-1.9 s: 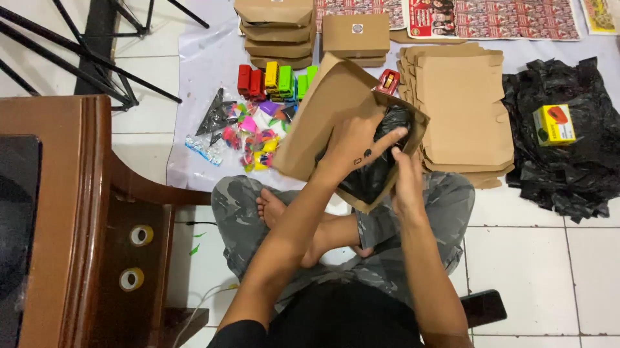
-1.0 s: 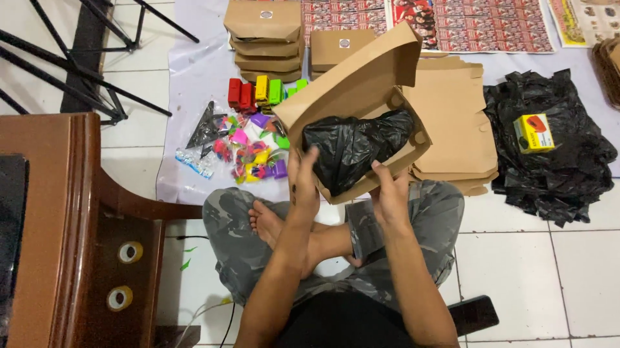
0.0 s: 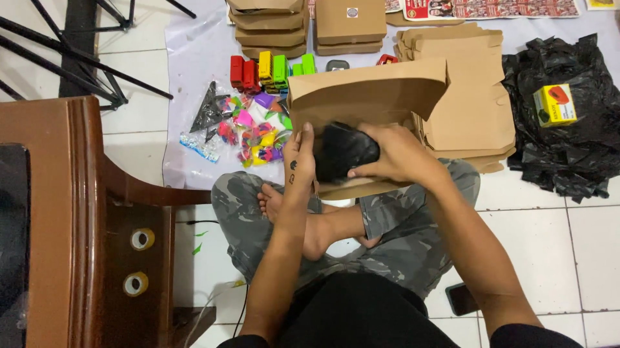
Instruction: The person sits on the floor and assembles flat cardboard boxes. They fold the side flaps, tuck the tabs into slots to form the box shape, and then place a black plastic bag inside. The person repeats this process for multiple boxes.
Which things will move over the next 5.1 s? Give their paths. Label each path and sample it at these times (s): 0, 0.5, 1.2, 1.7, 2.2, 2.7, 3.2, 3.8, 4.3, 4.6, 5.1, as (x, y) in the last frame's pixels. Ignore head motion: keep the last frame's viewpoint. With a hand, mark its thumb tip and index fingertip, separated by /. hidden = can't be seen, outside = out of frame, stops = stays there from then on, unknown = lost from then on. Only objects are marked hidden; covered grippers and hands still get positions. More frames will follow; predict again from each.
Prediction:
brown cardboard box with sticker: (368, 124) (361, 124) (373, 122) (375, 118) (386, 114) (377, 117) (372, 115) (382, 126) (374, 118) (368, 114) (371, 112)
black plastic bag bundle: (349, 150) (351, 158) (355, 155) (352, 154) (357, 149) (355, 154) (360, 155) (358, 161) (355, 156) stops
left hand: (307, 122)/(301, 120) (302, 114)/(298, 117) (311, 117)/(316, 120) (313, 127)/(313, 115) (315, 121)/(328, 113) (341, 135)/(327, 128) (344, 133)/(333, 137) (339, 149)/(333, 129) (323, 130)/(314, 124) (309, 126)/(319, 128) (325, 138)/(307, 122)
right hand: (357, 178)/(358, 143) (370, 170)/(333, 150) (368, 181)/(330, 152) (385, 164)/(333, 146) (346, 145)/(345, 115) (347, 160)/(340, 117) (362, 178)/(348, 143) (376, 190)/(336, 139) (362, 191)/(336, 139) (379, 173)/(337, 146) (370, 181)/(333, 150)

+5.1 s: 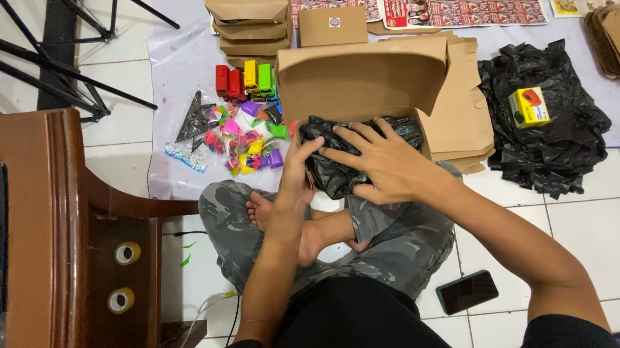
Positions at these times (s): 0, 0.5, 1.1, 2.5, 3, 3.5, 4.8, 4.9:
brown cardboard box with sticker: (360, 114) (376, 121) (355, 114) (352, 139) (337, 140) (352, 137) (322, 123) (323, 121)
black plastic bag bundle: (347, 155) (349, 160) (345, 157) (333, 174) (326, 177) (355, 176) (321, 118) (321, 117)
left hand: (317, 139)/(299, 124) (319, 135)/(306, 123) (310, 134)/(300, 122) (271, 124)/(281, 111) (250, 137)/(260, 112) (297, 154)/(267, 107) (279, 139)/(252, 116) (281, 140)/(253, 116)
right hand: (362, 180)/(325, 150) (346, 175)/(332, 148) (381, 150)/(367, 121) (428, 112)/(400, 107) (395, 121)/(374, 95) (415, 116)/(390, 89) (387, 126)/(391, 73) (384, 123)/(393, 70)

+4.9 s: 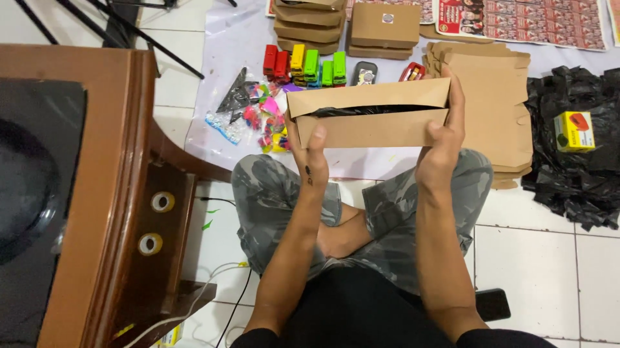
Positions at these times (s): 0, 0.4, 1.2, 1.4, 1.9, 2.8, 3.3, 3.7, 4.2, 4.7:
brown cardboard box with sticker: (368, 114) (375, 109) (390, 120) (409, 112) (390, 110) (389, 119) (394, 119) (382, 110) (379, 118) (382, 127)
black plastic bag bundle: (366, 110) (374, 110) (356, 126) (392, 110) (383, 101) (370, 111) (364, 79) (351, 64) (347, 79) (349, 95)
left hand: (322, 128)/(296, 101) (306, 114)/(296, 79) (292, 112)/(322, 95) (373, 138)/(348, 77) (376, 134)/(325, 103) (355, 116)/(327, 83) (367, 134)/(329, 71) (339, 111)/(308, 71) (347, 122)/(308, 93) (330, 134)/(306, 98)
right hand: (433, 124)/(450, 70) (456, 121)/(472, 82) (465, 109)/(453, 88) (505, 95)/(483, 78) (467, 91)/(466, 82) (470, 105)/(461, 96) (421, 122)/(460, 80) (425, 109)/(451, 75) (443, 117)/(432, 94) (421, 146)/(442, 107)

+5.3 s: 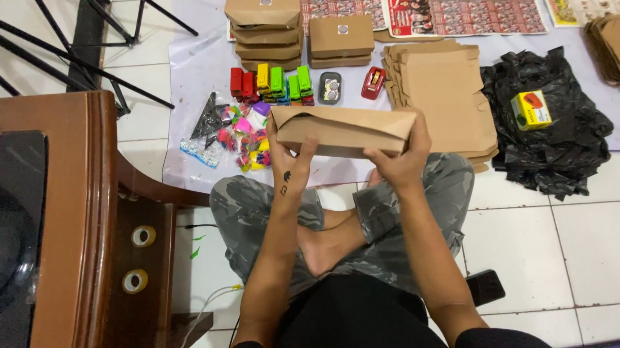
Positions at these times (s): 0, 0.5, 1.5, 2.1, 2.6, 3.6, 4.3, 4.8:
brown cardboard box with sticker: (342, 131) (327, 130) (437, 83) (511, 96) (452, 163) (441, 164) (440, 163) (413, 150)
left hand: (314, 140)/(278, 110) (303, 127)/(268, 107) (306, 129)/(296, 114) (359, 125)/(359, 120) (373, 96)/(366, 97) (369, 99)/(367, 103) (369, 106)/(368, 110) (356, 133)/(357, 136)
right hand: (356, 152)/(389, 120) (345, 144)/(352, 121) (445, 112)/(467, 102) (526, 125)/(546, 121) (487, 175)/(469, 171) (477, 175)/(465, 170) (478, 172)/(466, 168) (451, 159)/(456, 154)

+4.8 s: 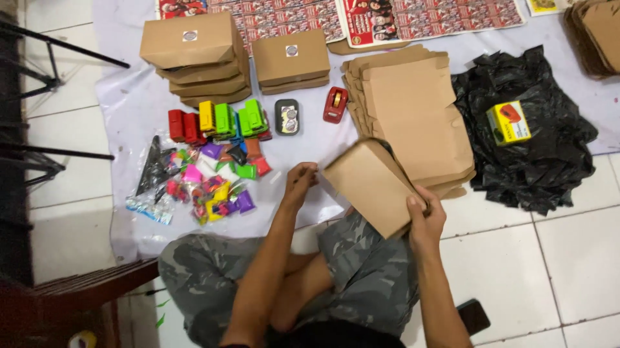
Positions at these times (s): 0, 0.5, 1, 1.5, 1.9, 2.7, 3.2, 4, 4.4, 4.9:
brown cardboard box with sticker: (374, 188) (330, 188) (316, 215) (309, 215) (303, 211) (297, 221) (288, 215) (217, 164) (165, 37) (179, 39)
left hand: (315, 166)/(317, 168) (291, 224)/(295, 214) (316, 262)/(288, 207) (313, 255)/(283, 205) (317, 252)/(278, 204) (301, 264)/(326, 247) (309, 242)/(314, 225) (166, 187)/(142, 163) (116, 27)/(106, 26) (152, 43)/(130, 24)
right hand: (413, 197)/(419, 188) (360, 215)/(373, 211) (342, 238)/(356, 240) (333, 242)/(342, 246) (337, 247)/(344, 254) (332, 244)/(347, 249) (329, 245)/(343, 237) (247, 186)/(244, 121) (211, 17)/outside (212, 31)/outside

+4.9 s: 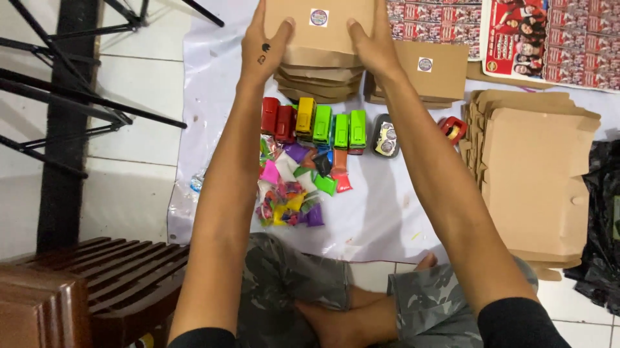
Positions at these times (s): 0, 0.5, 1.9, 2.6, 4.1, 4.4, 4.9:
brown cardboard box with sticker: (320, 29) (327, 22) (325, 44) stops
small yellow stapler box: (616, 215) (616, 215) (616, 215) (616, 215) (536, 226) (513, 225) (505, 217)
left hand: (288, 24)/outside (283, 23)/(254, 3) (264, 33)/(229, 18) (430, 246)/(421, 239) (601, 259)/(555, 230) (571, 243)/(527, 228) (536, 225)/(518, 229)
right hand: (353, 25)/outside (363, 28)/(395, 3) (416, 29)/(438, 18) (550, 239)/(549, 215) (582, 309)/(586, 273) (591, 242)/(613, 240) (589, 249)/(597, 246)

